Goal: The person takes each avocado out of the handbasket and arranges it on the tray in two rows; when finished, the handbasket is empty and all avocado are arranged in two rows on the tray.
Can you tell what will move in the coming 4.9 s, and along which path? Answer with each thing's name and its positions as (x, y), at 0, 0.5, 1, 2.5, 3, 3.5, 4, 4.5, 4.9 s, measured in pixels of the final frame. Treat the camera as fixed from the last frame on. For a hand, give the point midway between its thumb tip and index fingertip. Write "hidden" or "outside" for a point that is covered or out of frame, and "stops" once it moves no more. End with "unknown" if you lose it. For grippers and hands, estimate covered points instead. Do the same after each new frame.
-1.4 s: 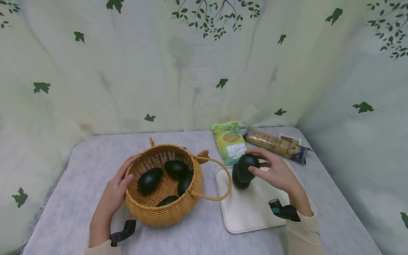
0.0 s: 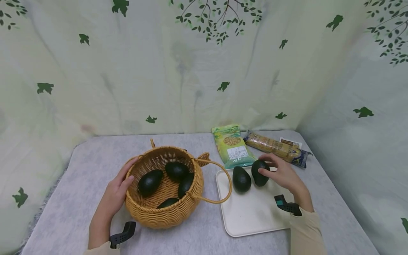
right hand: (252, 163) (250, 164) (250, 164) (251, 165) (253, 161) (240, 154) (221, 151) (209, 154) (197, 153)

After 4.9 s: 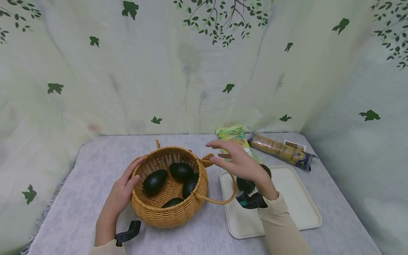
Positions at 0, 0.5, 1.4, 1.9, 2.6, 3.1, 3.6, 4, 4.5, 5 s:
dark green avocado: (156, 183) (156, 183) (156, 183) (156, 183) (156, 183) (156, 183) (154, 183) (156, 183) (162, 184) (163, 189)
right hand: (203, 154) (186, 155) (161, 161) (152, 165) (147, 169) (146, 173) (146, 174) (149, 176) (152, 182) (155, 187)

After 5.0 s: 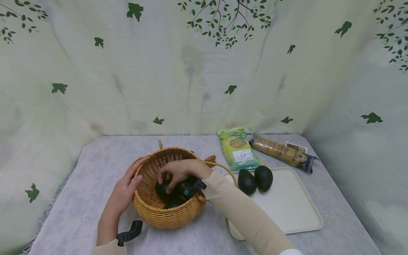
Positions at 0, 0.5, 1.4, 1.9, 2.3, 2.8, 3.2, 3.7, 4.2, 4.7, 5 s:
dark green avocado: (165, 189) (167, 190) (165, 189) (162, 184) (163, 182) (164, 181) (165, 183) (173, 180) (182, 178) (193, 177) (199, 177)
right hand: (157, 187) (156, 189) (155, 188) (152, 182) (152, 180) (154, 180) (156, 181) (165, 178) (176, 176) (188, 175) (194, 175)

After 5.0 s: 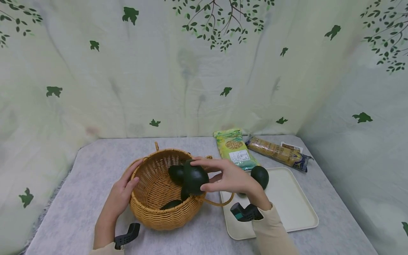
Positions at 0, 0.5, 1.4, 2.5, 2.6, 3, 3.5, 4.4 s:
dark green avocado: (195, 177) (203, 176) (233, 172) (268, 173) (272, 173) (279, 174) (282, 177) (277, 178)
right hand: (190, 176) (200, 175) (228, 172) (263, 170) (265, 170) (273, 171) (274, 174) (270, 176)

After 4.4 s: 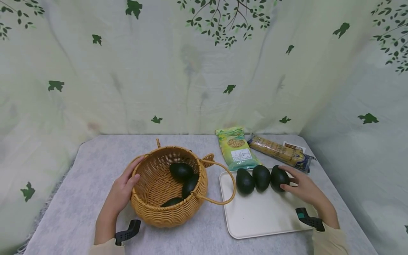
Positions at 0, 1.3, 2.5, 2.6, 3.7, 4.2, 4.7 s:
right hand: (273, 176) (272, 176) (271, 167) (270, 166) (242, 151) (227, 150) (209, 149)

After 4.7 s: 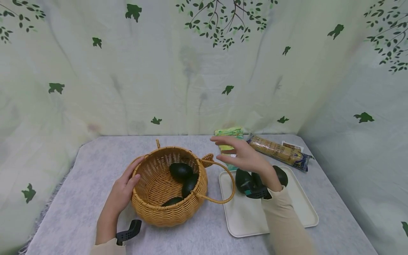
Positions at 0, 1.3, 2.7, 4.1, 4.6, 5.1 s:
dark green avocado: (182, 172) (182, 172) (182, 172) (179, 180) (177, 184) (173, 187)
right hand: (208, 149) (177, 158) (152, 168) (155, 174) (154, 175) (156, 180)

